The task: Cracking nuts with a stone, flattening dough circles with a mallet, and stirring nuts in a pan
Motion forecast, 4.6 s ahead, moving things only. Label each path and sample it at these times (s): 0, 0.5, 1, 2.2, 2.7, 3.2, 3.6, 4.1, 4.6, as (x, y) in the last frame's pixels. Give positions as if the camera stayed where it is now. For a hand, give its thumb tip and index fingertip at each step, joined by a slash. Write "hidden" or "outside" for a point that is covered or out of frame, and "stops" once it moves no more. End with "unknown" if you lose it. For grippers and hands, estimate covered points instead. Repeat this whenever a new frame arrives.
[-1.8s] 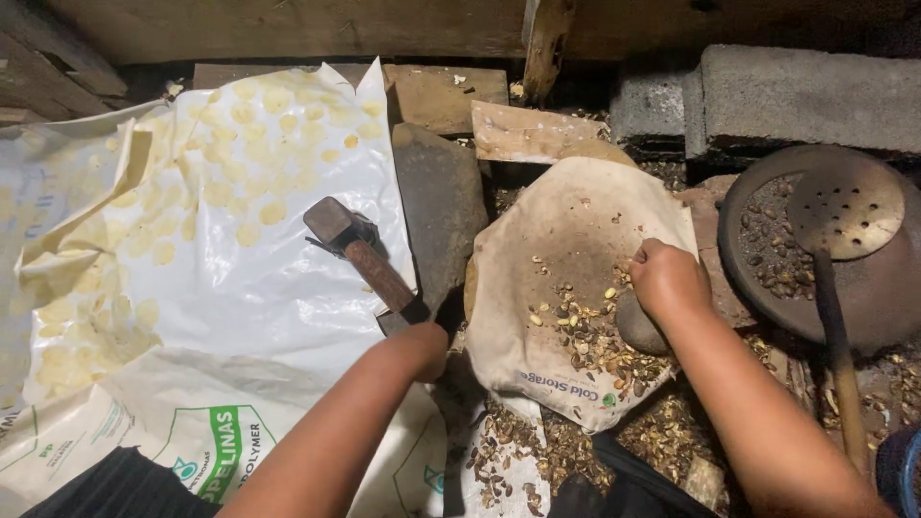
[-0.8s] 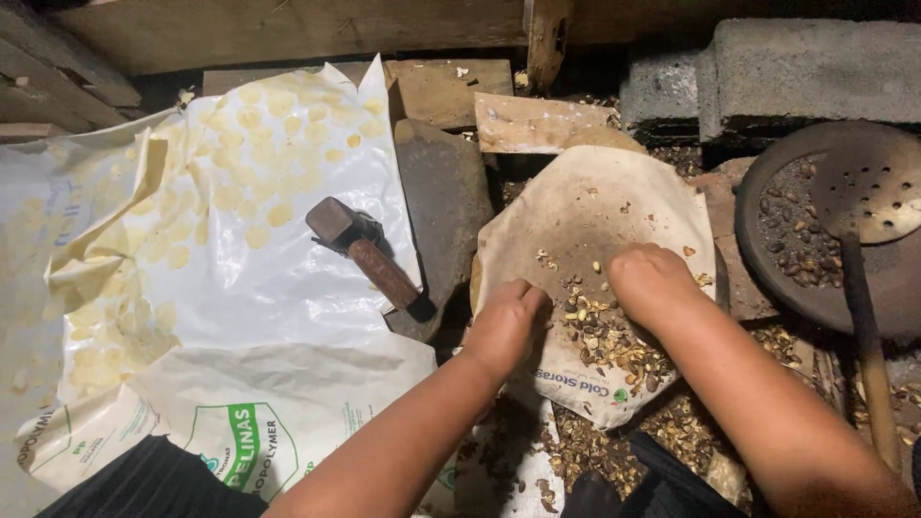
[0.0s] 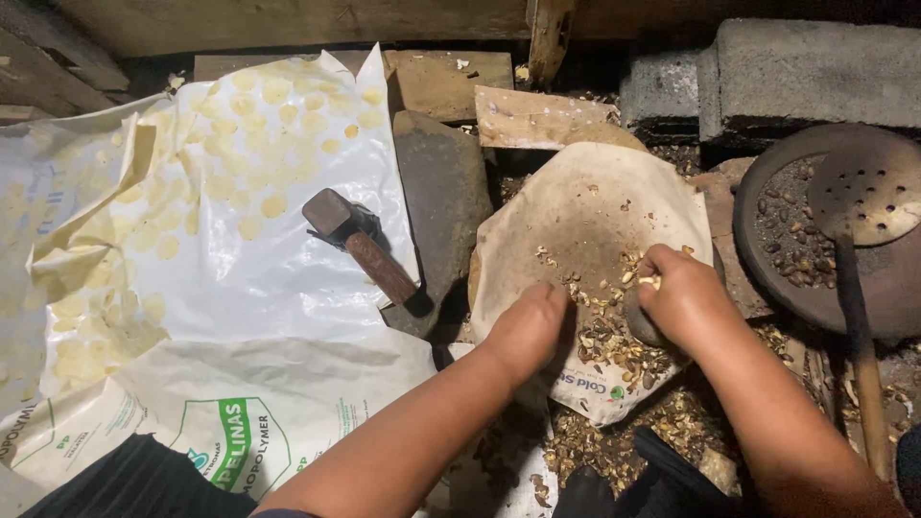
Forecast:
square-headed mallet with wooden handle: (355, 240) (355, 240) (355, 240) (355, 240) (339, 194) (298, 21) (285, 79) (287, 49) (314, 102)
handful of pale shelled kernels: (651, 282) (555, 316) (569, 338) (410, 132) (252, 156) (313, 198) stops
left hand: (566, 312)/(563, 308) (554, 282)/(561, 300) (574, 311)/(590, 321) (426, 104)/(448, 117) (289, 153)/(307, 154) (369, 138)/(376, 137) (363, 195)/(353, 174) (357, 152)/(353, 130) (357, 210)/(341, 181)
right hand: (637, 297)/(638, 283) (630, 274)/(630, 269) outside (843, 299)/(866, 263) (384, 229)/(410, 214) (372, 82)/(404, 72) (347, 122)/(382, 131) (358, 97)/(397, 104) (367, 143)/(406, 152)

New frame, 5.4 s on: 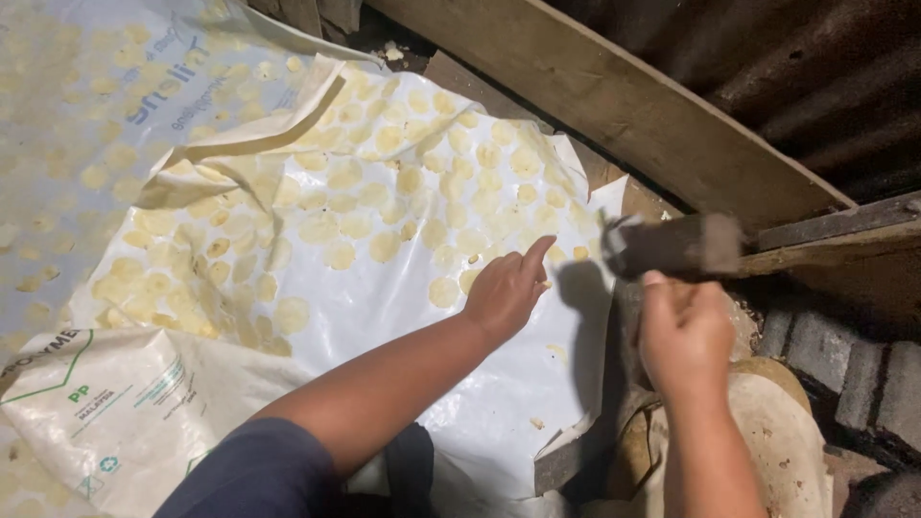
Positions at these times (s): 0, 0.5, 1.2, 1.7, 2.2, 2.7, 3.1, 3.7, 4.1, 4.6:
square-headed mallet with wooden handle: (676, 252) (590, 268) (567, 307) (627, 271) (650, 288) (568, 274) (542, 325) (601, 419) stops
left hand: (540, 285)/(549, 241) (498, 321)/(502, 314) (504, 281)/(520, 252) (477, 270)/(474, 266) (501, 302)/(511, 267) (444, 285)/(431, 239) (446, 281)/(427, 234) (398, 245)/(370, 279) unknown
right hand: (651, 283)/(664, 294) (586, 299)/(608, 314) (576, 327)/(605, 327) (590, 303)/(618, 313) (609, 312)/(616, 303) (553, 306)/(585, 310) (528, 350)/(553, 350) outside outside outside

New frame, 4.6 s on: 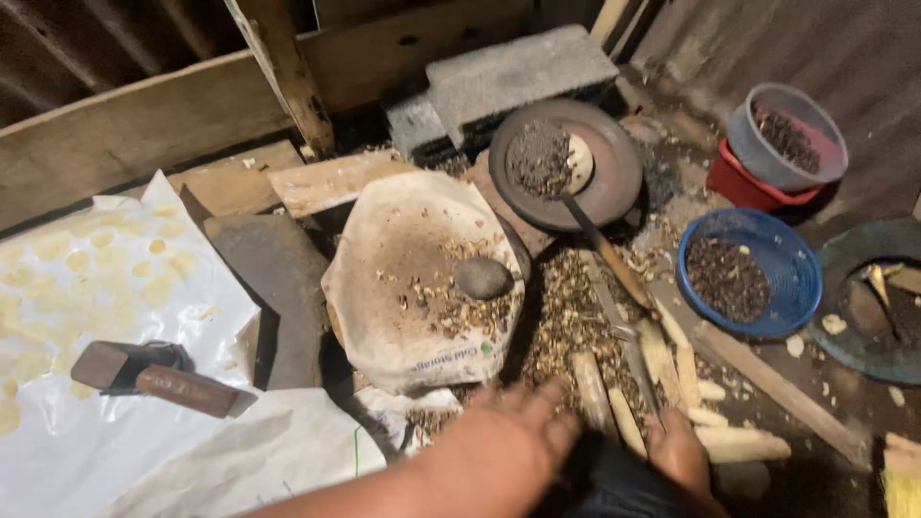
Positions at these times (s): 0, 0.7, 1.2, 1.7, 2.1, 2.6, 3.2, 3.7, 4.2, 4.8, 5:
perforated ladle with wooden handle: (578, 213) (577, 201) (568, 203) (575, 205) (600, 187) (615, 157) (649, 166) (575, 212) (566, 202) (590, 202) (584, 217)
wire skimmer with metal handle: (622, 331) (598, 118) (448, 119) (463, 141) (491, 176) (540, 188) (531, 134) (537, 131) (532, 127) (524, 124) (516, 131)
left hand: (536, 478)/(566, 413) (541, 305)/(547, 313) (439, 257)/(440, 276) (444, 253)/(436, 270) (480, 258)/(467, 275) (502, 266)/(513, 287) (490, 219)/(502, 244) (491, 209)/(503, 237) (487, 203)/(494, 230) (478, 205)/(491, 232) (472, 211)/(483, 240)
right hand: (655, 423)/(659, 421) (599, 238)/(607, 249) (609, 241)/(600, 263) (620, 263)/(612, 249) (644, 272)/(640, 248) (643, 272)/(650, 227) (672, 249)/(680, 218) (645, 253)/(629, 249) (620, 255)/(612, 244) (645, 272)/(635, 251) (651, 276)/(637, 262)

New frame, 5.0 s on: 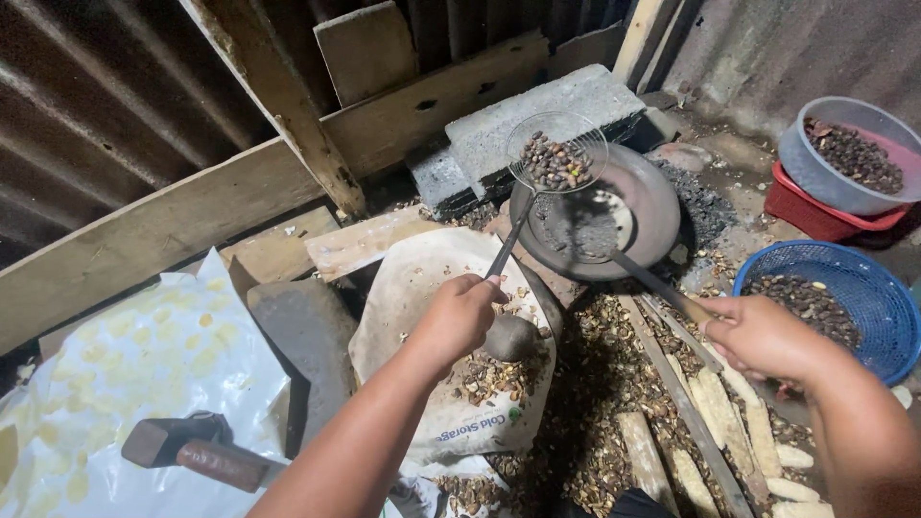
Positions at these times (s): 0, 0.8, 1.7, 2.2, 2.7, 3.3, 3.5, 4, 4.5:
perforated ladle with wooden handle: (625, 262) (628, 240) (643, 229) (688, 208) (829, 310) stops
wire skimmer with metal handle: (532, 193) (515, 191) (501, 204) (570, 259) (564, 270) (605, 248) (623, 237) (592, 248) (608, 241)
left hand: (493, 278)/(508, 305) (474, 278)/(492, 302) (478, 294)/(475, 315) (545, 337)/(548, 358) (499, 363)/(494, 354) (444, 362)/(422, 331) (444, 363)/(423, 333) (440, 365)/(423, 338) (437, 366)/(421, 339)
right hand: (705, 328)/(688, 312) (679, 309)/(668, 294) (710, 313)/(696, 288) (718, 348)/(721, 294) (702, 364)/(713, 347) (671, 348)/(662, 318) (683, 337)/(671, 311) (674, 342)/(660, 315) (691, 340)/(678, 309)

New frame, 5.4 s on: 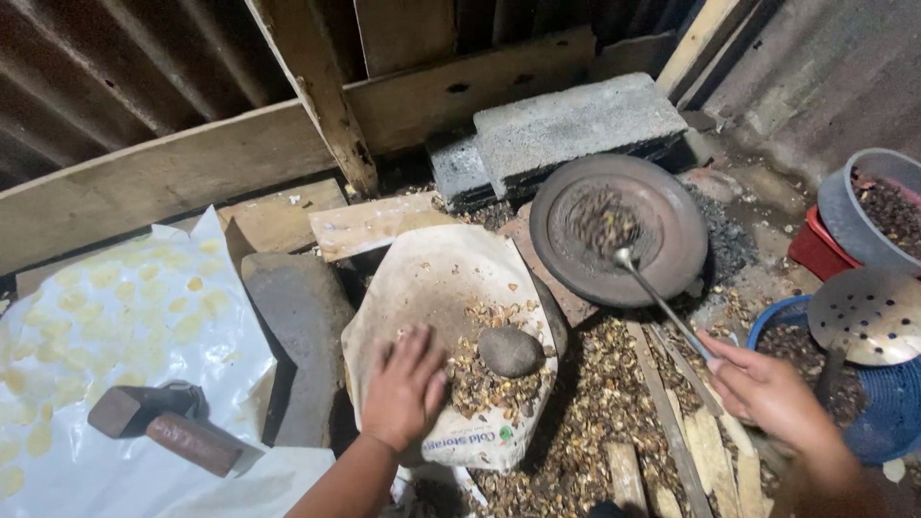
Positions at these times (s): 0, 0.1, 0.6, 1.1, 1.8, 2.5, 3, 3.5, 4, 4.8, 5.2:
round grey stone: (509, 351) (509, 351) (509, 351) (509, 351) (532, 327) (515, 353) (448, 332) (454, 336) (445, 322) (433, 327) (436, 325)
left hand: (446, 380)/(441, 343) (474, 427)/(486, 391) (507, 472)/(520, 433) (474, 300)/(483, 286) (430, 347)/(432, 336) (449, 352)/(457, 331) (427, 351)/(423, 341) (432, 347)/(426, 343) (424, 351)/(420, 336) (410, 354)/(408, 336) (410, 351)/(407, 338)
right hand: (716, 367)/(701, 332) (726, 362)/(709, 333) (581, 217)/(610, 229) (593, 243)/(592, 235) (528, 328)/(533, 306) (515, 367)/(527, 332) (457, 343)/(458, 311) (459, 344)/(469, 320) (448, 336)/(458, 308) (435, 341)/(440, 309) (435, 339)/(443, 313)

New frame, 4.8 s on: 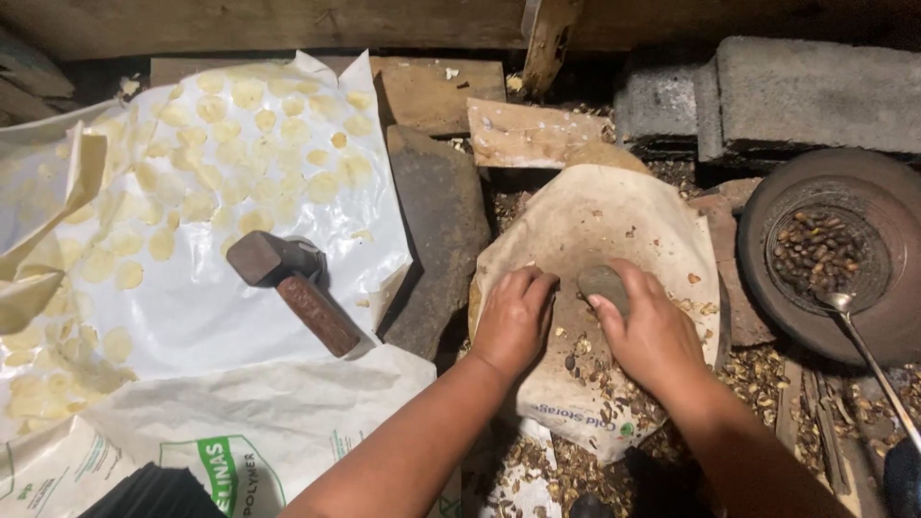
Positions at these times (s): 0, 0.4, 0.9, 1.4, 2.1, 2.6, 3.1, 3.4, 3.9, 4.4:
round grey stone: (604, 288) (602, 285) (621, 294) (606, 291) (607, 292) (615, 287) (609, 300) (605, 309) (666, 292) (637, 282)
left hand: (549, 299)/(554, 279) (549, 296)/(551, 280) (569, 310)/(561, 299) (552, 303)/(556, 288) (559, 306)/(552, 292) (560, 305)/(556, 291) (562, 307)/(558, 293) (563, 307)/(557, 295) (579, 307)/(567, 282) (535, 320)/(540, 304)
right hand: (592, 301)/(606, 266) (586, 296)/(602, 270) (615, 309)/(623, 273) (603, 303)/(607, 271) (600, 303)/(602, 270) (610, 299)/(610, 266) (603, 302)/(606, 272) (591, 326)/(598, 293) (648, 307)/(660, 269) (626, 298)/(639, 263)

